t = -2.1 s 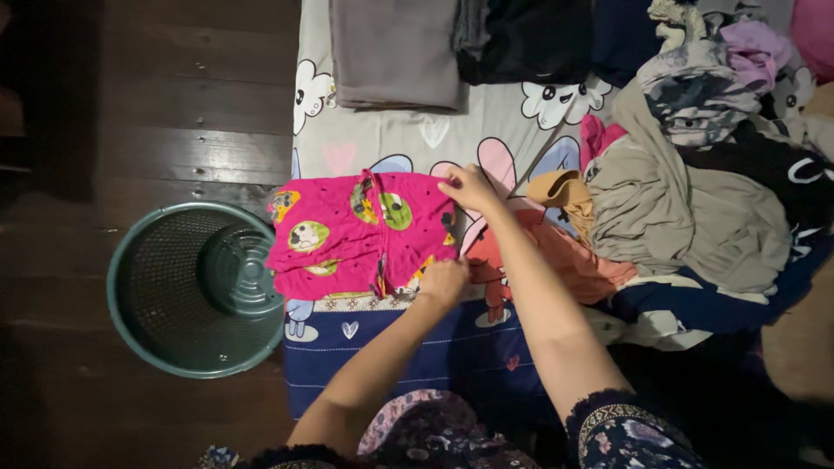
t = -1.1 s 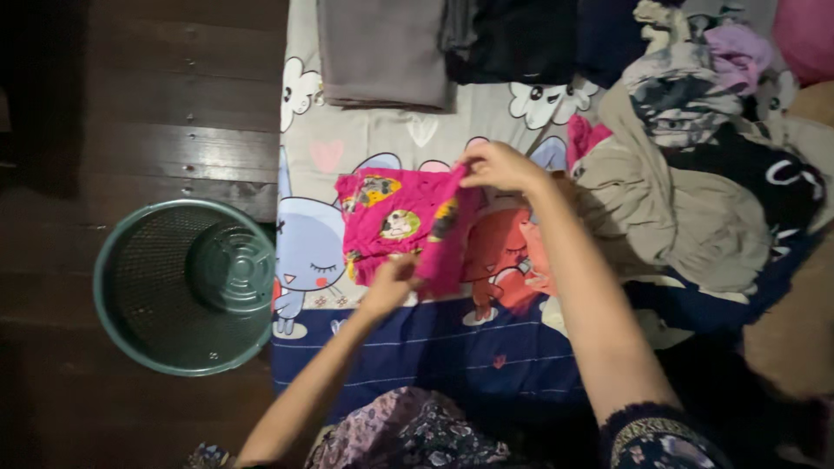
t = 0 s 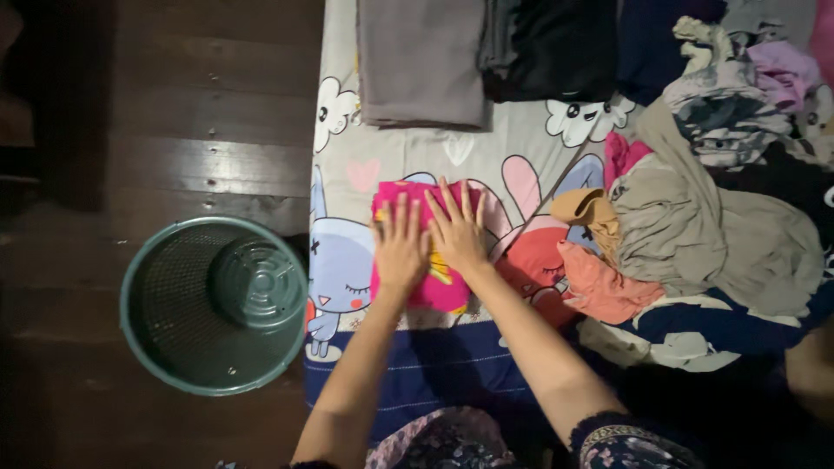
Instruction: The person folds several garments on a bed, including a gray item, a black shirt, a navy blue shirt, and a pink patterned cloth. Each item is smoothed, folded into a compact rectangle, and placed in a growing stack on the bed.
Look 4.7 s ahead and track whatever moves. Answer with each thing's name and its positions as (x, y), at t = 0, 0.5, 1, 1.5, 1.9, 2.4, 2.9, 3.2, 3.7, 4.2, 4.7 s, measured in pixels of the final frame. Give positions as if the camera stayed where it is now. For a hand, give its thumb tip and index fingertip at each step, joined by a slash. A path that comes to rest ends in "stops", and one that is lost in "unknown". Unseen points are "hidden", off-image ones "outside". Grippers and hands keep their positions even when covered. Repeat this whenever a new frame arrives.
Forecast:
pink patterned cloth: (425, 248) (425, 248) (427, 234) (433, 222) (409, 207) (404, 208) (488, 164) (545, 149) (614, 104) (678, 4) (655, 17)
gray and white patterned garment: (727, 115) (727, 115) (727, 115) (727, 115) (719, 71) (739, 103) (658, 312) (583, 244) (566, 229) stops
lilac garment: (782, 73) (782, 73) (782, 73) (782, 73) (786, 30) (830, 60) (684, 218) (608, 161) (599, 164) (591, 167) (591, 167)
heap of mixed clothes: (704, 241) (704, 241) (704, 241) (704, 241) (704, 241) (704, 241) (704, 241) (704, 241) (704, 203) (662, 207) (692, 206)
left hand: (428, 232)/(416, 201) (406, 234)/(373, 207) (413, 241)/(399, 229) (407, 231)/(403, 206) (384, 226)/(379, 194) (383, 222)/(378, 182) (479, 165)/(477, 126) (552, 153)/(549, 105) (645, 96)/(649, 44) outside (670, 2)/outside
right hand: (430, 220)/(428, 192) (420, 251)/(429, 212) (435, 275)/(440, 231) (718, 46)/(796, 4) (695, 69)/(771, 23) (778, 86)/outside (708, 303)/(713, 256) (611, 221)/(635, 176) (700, 85)/(725, 56) (628, 129)/(624, 118) (724, 45)/(705, 44)

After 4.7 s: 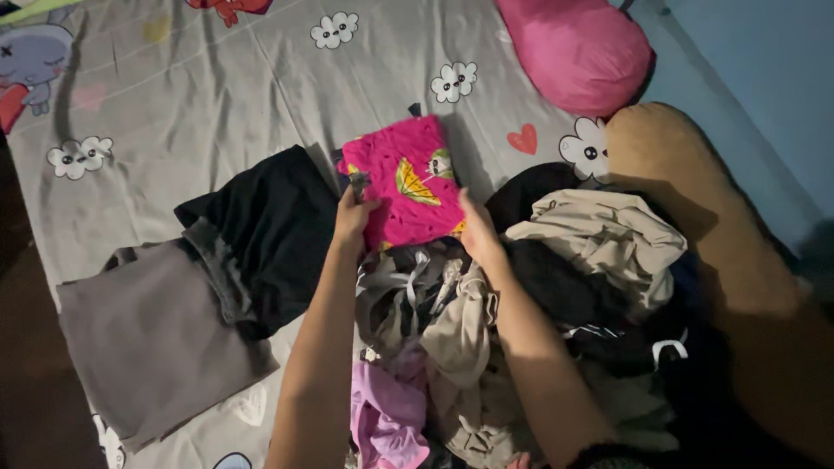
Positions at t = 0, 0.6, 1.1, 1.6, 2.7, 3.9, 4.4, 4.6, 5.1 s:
lilac garment: (388, 410) (388, 410) (388, 410) outside hidden outside stops
heap of mixed clothes: (547, 326) (547, 326) (547, 326) (553, 364) (611, 383) (618, 401) stops
left hand: (381, 201)/(373, 177) (418, 187)/(409, 153) (384, 289)/(367, 273) (441, 420)/(429, 385) outside outside outside unknown
right hand: (462, 194)/(450, 195) (419, 222)/(422, 185) (442, 242)/(456, 221) (428, 404)/(439, 377) outside outside outside outside outside

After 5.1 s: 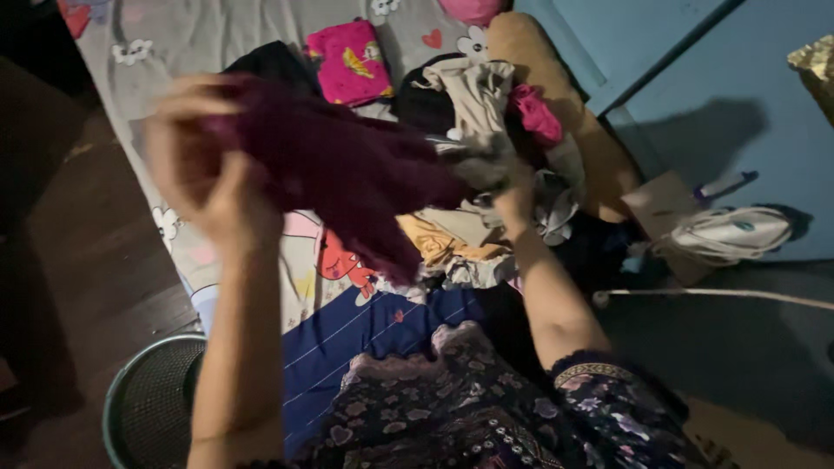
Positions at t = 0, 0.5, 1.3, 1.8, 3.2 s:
maroon garment: (332, 163) (57, 233) (234, 324) (213, 291) (204, 336)
gray and white patterned garment: (476, 215) (440, 214) (378, 234) stops
left hand: (245, 138)/(231, 114) outside (168, 278)/(154, 266) (179, 310)/(185, 303) (173, 306)/(159, 277)
right hand: (497, 179)/(515, 157) (382, 231)/(410, 185) (248, 241)/(245, 225) (208, 214)/(192, 227) (197, 275)/(200, 265)

